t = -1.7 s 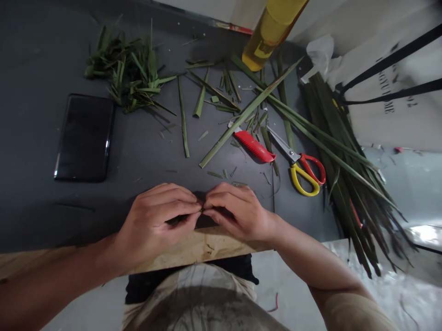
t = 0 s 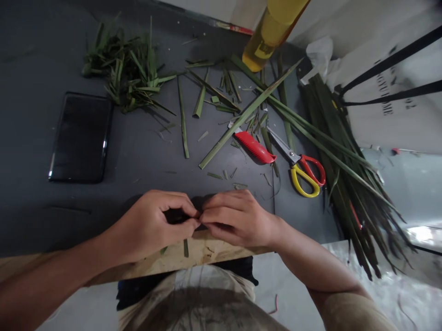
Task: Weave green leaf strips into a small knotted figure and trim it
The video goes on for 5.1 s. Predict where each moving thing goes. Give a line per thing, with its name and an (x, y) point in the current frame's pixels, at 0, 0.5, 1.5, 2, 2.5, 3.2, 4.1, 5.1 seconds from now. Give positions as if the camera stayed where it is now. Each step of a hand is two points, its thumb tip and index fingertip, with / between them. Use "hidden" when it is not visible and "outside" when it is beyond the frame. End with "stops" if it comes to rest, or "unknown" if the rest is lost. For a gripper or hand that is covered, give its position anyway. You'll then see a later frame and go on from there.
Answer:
woven green leaf figure: (188, 219) (188, 218) (198, 218) (198, 216) (189, 221) (200, 208) (200, 209) (192, 213)
left hand: (194, 217)/(196, 228) (193, 215)/(196, 226) (195, 214)/(195, 228) (195, 213)/(195, 227) (194, 214)/(194, 229) (197, 206)/(202, 212) (198, 209)/(198, 210) (201, 209)/(197, 210)
right hand: (206, 223)/(201, 226) (205, 219)/(206, 226) (204, 224)/(201, 221) (202, 220)/(201, 218) (204, 223)/(198, 223) (206, 212)/(198, 205) (205, 209)/(199, 208) (206, 207)/(199, 203)

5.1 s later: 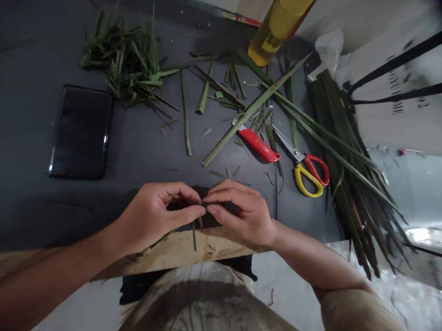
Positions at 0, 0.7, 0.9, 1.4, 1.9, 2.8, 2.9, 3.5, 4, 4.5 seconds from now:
woven green leaf figure: (195, 211) (179, 184) (187, 179) (191, 179) (192, 182) (191, 181) (191, 181) (185, 180) (176, 164) (176, 168)
left hand: (204, 207)/(200, 208) (176, 158)/(168, 168) (178, 163)/(170, 167) (183, 169)/(177, 169) (186, 175)/(180, 162) (191, 181)/(190, 168) (194, 185)/(193, 165) (191, 179)/(187, 170) (175, 160)/(170, 153) (177, 162)/(170, 157)
right hand: (210, 206)/(203, 202) (189, 232)/(175, 227) (196, 212)/(205, 224) (206, 204)/(218, 215) (208, 204)/(214, 215) (205, 207)/(213, 218) (205, 209)/(214, 218) (208, 200)/(208, 206) (217, 193)/(213, 185) (214, 189)/(208, 191)

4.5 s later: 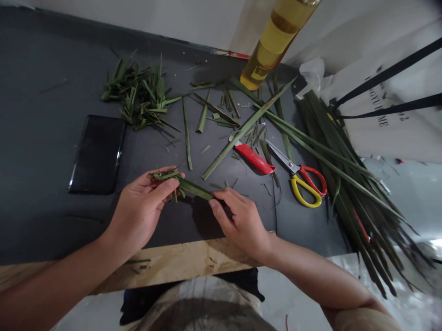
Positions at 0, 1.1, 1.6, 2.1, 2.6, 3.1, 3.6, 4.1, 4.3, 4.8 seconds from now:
woven green leaf figure: (179, 182) (181, 182) (182, 184) (183, 185) (181, 182) (183, 183) (182, 181) (181, 181) (181, 182) (185, 192)
left hand: (180, 177)/(174, 172) (181, 178)/(177, 173) (182, 179)/(176, 173) (185, 181)/(179, 176) (182, 178)/(177, 176) (183, 178)/(179, 174) (180, 177)/(175, 174) (182, 177)/(176, 172) (180, 177)/(176, 173) (188, 186)/(180, 181)
right hand: (213, 201)/(208, 202) (211, 203)/(216, 219) (212, 202)/(214, 217) (211, 208)/(219, 225) (211, 206)/(216, 220) (210, 206)/(213, 222) (212, 204)/(203, 211) (212, 204)/(199, 209) (212, 206)/(198, 209) (200, 217)/(208, 226)

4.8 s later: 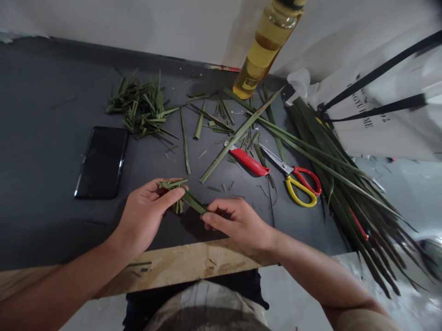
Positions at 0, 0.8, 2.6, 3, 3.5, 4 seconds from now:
woven green leaf figure: (184, 195) (199, 204) (169, 175) (180, 184) (188, 192) (189, 195)
scissors with red and yellow handles: (291, 174) (291, 174) (264, 191) (249, 195) (243, 196) (245, 199)
right hand: (198, 218)/(206, 227) (225, 207)/(233, 217) (263, 202)/(254, 178) (240, 209)/(234, 189) (233, 210)/(227, 188) (234, 215)/(229, 194)

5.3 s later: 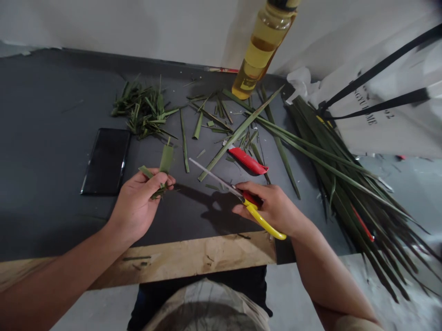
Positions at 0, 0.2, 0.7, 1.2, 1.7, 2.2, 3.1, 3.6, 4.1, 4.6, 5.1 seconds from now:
woven green leaf figure: (161, 175) (157, 174) (161, 178) (180, 193) (193, 200) (194, 203) (195, 198) (196, 196) stops
scissors with red and yellow handles: (242, 197) (240, 189) (217, 205) stops
red utility knife: (247, 160) (247, 160) (247, 160) (261, 169) (238, 171) (244, 173) (244, 168) (243, 171) (241, 171) (229, 173) (242, 164)
left hand: (171, 173)/(158, 178) (166, 170)/(155, 175) (169, 177)/(160, 180) (184, 195)/(183, 196) (194, 206)/(191, 202) (199, 212)/(196, 184) (191, 197)/(184, 175) (189, 195)/(196, 190) (192, 200)/(196, 190) (192, 198)/(195, 199) (192, 199)/(195, 201)
right hand: (230, 206)/(233, 192) (231, 199)/(231, 178) (234, 194)/(232, 186) (261, 180)/(254, 162) (205, 195)/(224, 189) (214, 191)/(230, 190) (216, 186)/(230, 187) (215, 185)/(228, 187) (217, 183)/(222, 183) (216, 187)/(220, 181) (244, 175)/(235, 168)

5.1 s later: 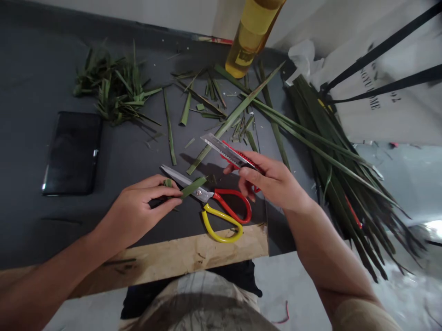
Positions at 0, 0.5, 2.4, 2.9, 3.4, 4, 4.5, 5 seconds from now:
red utility knife: (235, 157) (235, 158) (217, 162) (240, 148) (243, 162) (248, 181) (250, 181) (246, 173)
right hand: (237, 170)/(227, 161) (232, 172)/(235, 166) (215, 176)/(211, 159) (243, 151)/(247, 144) unknown

